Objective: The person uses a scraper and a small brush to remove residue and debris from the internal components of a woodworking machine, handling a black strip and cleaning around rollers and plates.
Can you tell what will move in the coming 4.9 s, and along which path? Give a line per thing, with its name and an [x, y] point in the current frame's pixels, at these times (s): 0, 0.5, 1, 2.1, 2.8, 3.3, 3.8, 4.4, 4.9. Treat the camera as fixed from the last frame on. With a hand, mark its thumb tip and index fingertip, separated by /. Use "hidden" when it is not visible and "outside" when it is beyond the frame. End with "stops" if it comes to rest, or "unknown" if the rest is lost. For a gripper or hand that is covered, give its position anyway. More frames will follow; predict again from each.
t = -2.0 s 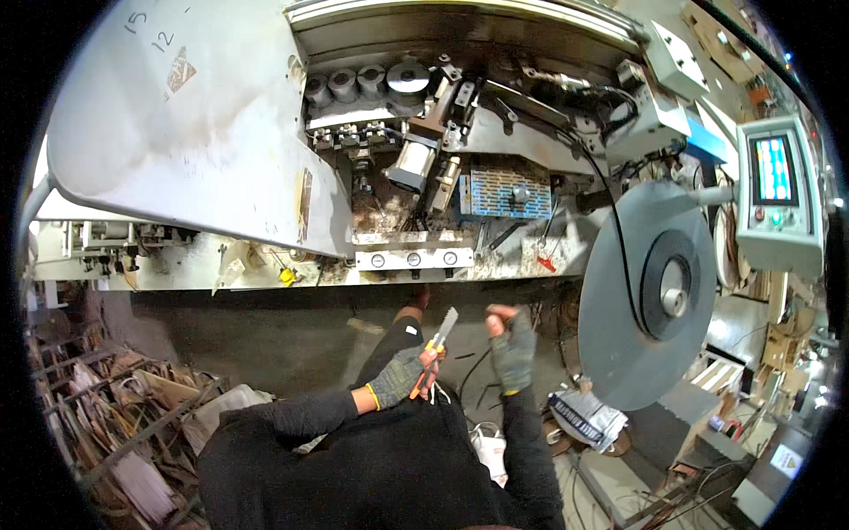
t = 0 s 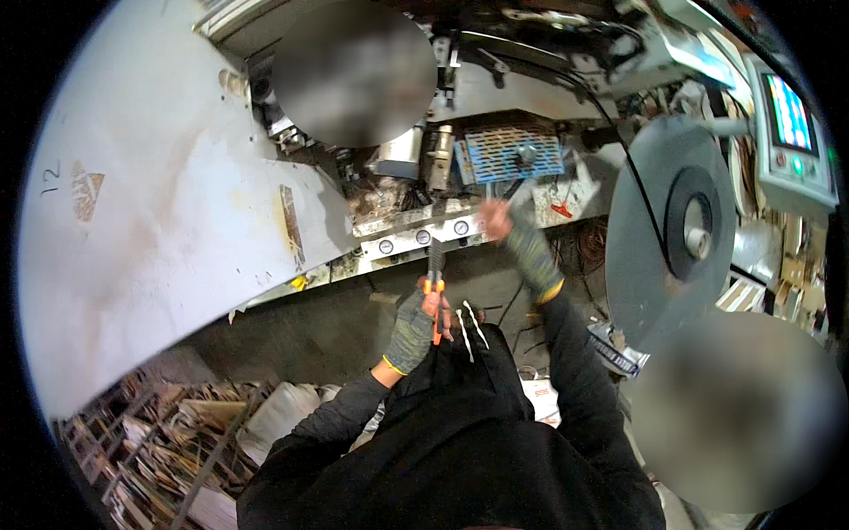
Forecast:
orange utility knife: [435, 281] [614, 481] [637, 497] [768, 342] [810, 263] [828, 233] [823, 229] hidden hidden
left hand: [433, 295]/[447, 305] [561, 428]/[548, 418] [598, 451]/[594, 435] [730, 341]/[723, 335] [781, 251]/[776, 252] [806, 221]/[803, 217] [811, 229]/[808, 227] [813, 200]/[809, 200] [807, 148]/[803, 149]
right hand: [494, 221]/[488, 208] [577, 418]/[577, 412] [616, 445]/[610, 446] [731, 339]/[728, 339] [753, 272]/[753, 271] [754, 266]/[752, 267] [763, 209]/[760, 209] [769, 147]/[763, 145] [755, 103]/[750, 102]

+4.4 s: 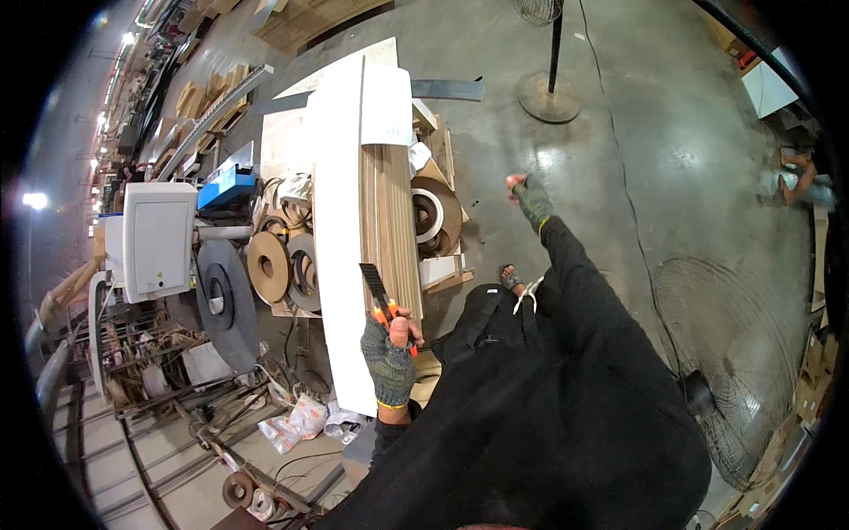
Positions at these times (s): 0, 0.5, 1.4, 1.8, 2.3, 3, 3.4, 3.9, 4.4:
orange utility knife: [385, 307] [420, 80] [441, 66] [407, 79] [394, 81] [353, 87] [353, 87] [353, 87] hidden
long black board strip: [418, 89] [375, 92] [381, 73] [372, 67] [363, 65] [373, 65] [379, 43] [340, 6] [266, 9]
left hand: [396, 315]/[405, 313] [408, 128]/[409, 144] [445, 121]/[455, 128] [419, 120]/[433, 123] [398, 106]/[405, 111] [397, 66]/[421, 58] [397, 31]/[412, 36] outside [363, 32]/[317, 55]
right hand: [506, 180]/[510, 181] [459, 103]/[460, 108] [477, 79]/[472, 71] [482, 58]/[474, 52] [483, 53]/[474, 46] [519, 42]/[516, 42] [528, 18]/[528, 22] [519, 59]/[510, 57] [483, 34]/[469, 26]

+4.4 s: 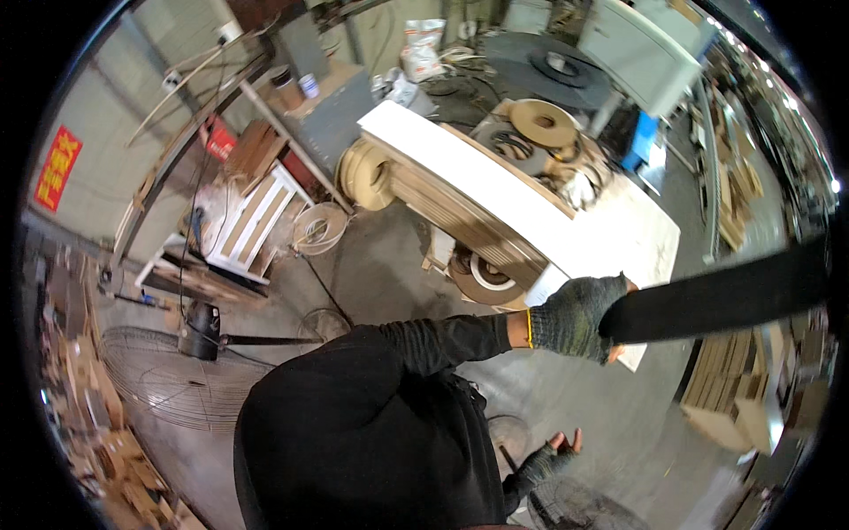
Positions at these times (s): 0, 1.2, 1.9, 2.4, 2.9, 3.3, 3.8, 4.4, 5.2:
long black board strip: [723, 298] [462, 173] [384, 81] [393, 92] [433, 67] [461, 44] [434, 75] [437, 70] [477, 114]
left hand: [619, 348]/[632, 297] [369, 176]/[352, 142] [314, 91]/[322, 93] [374, 51]/[384, 55] [422, 46]/[429, 51] [465, 47]/[472, 53] [474, 79]/[481, 85] [482, 135]/[483, 139] [474, 78]/[476, 83]
right hand: [563, 436]/[578, 432] [597, 148]/[589, 148] [532, 95]/[533, 83] [439, 223]/[479, 199] [448, 85]/[490, 110] outside/[464, 10] outside/[471, 7] outside/[465, 20] [484, 85]/[510, 100]

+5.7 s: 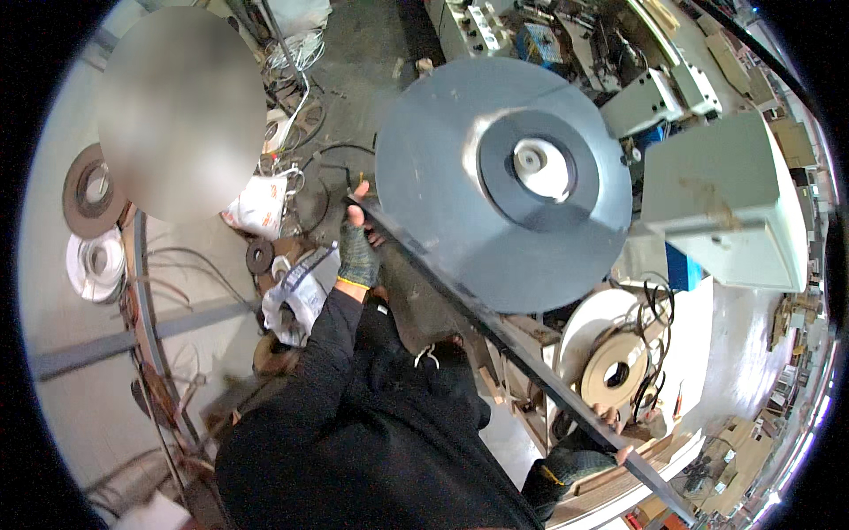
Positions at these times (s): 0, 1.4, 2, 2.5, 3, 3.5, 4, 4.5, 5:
long black board strip: [511, 347] [452, 121] [450, 119] [463, 89] [472, 79] [467, 91] [466, 90] [469, 97] [477, 98]
small wooden scraper stick: hidden hidden hidden hidden hidden [492, 47] [497, 34] [509, 38] [516, 25]
left hand: [345, 207]/[368, 191] [483, 41]/[481, 46] [507, 56]/[511, 58] [500, 55]/[513, 59] [496, 45]/[515, 45] [480, 47]/[508, 50] [490, 35]/[511, 41] [502, 38]/[518, 44] [514, 19]/[506, 26]
right hand: [632, 450]/[616, 424] [438, 229]/[433, 225] [431, 172]/[419, 197] [473, 85]/[501, 96] [482, 77]/[504, 81] [480, 75]/[500, 81] [479, 77]/[502, 84] [486, 85]/[507, 93] [502, 22]/[514, 27]

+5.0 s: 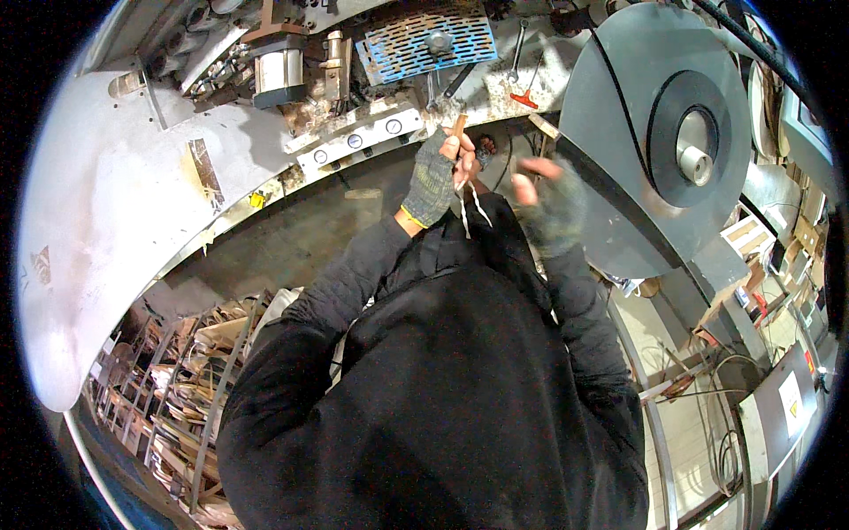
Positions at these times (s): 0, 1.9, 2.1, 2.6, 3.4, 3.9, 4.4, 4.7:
blue perforated glue pot lid: [428, 42] [474, 145] [472, 135] [463, 113] [465, 123] [460, 126] [471, 118] [471, 118]
small wooden scraper stick: [459, 127] [371, 156] [376, 153] [383, 150] [395, 108] [411, 37] stops
left hand: [452, 137]/[466, 147] [368, 166]/[375, 168] [372, 164]/[380, 168] [380, 159]/[385, 163] [393, 120]/[389, 120] [405, 44]/[393, 41] stops
right hand: [516, 181]/[532, 161] [486, 163]/[474, 168] [486, 149]/[471, 150] [477, 132]/[453, 120] [478, 144]/[461, 128] [467, 168]/[454, 150] [472, 191]/[468, 187] [528, 191]/[539, 179]

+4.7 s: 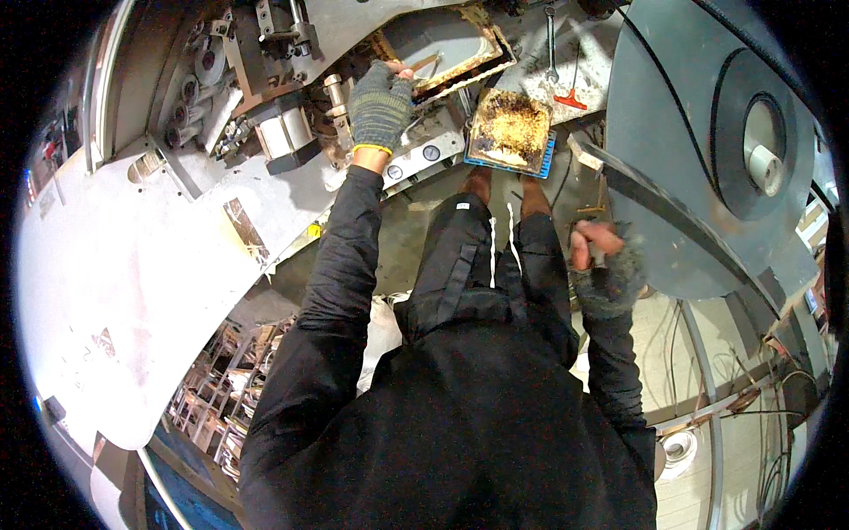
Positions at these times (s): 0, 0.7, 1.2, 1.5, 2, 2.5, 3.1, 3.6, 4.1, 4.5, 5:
small wooden scraper stick: [422, 64] [396, 63] [397, 63] [418, 66] [415, 72] [409, 68] [416, 70] [415, 68] [407, 71] stops
left hand: [411, 71]/[402, 72] [374, 77]/[380, 79] [384, 73]/[377, 75] [416, 75]/[404, 74] [397, 77]/[403, 82] [390, 74]/[390, 68] [406, 69]/[394, 70] [413, 73]/[399, 68] [403, 75]/[391, 69] [385, 70]/[379, 74] [401, 73]/[390, 69]
right hand: [571, 237]/[583, 224] [593, 174]/[604, 163] [593, 175]/[604, 163] [600, 172]/[612, 161] stops

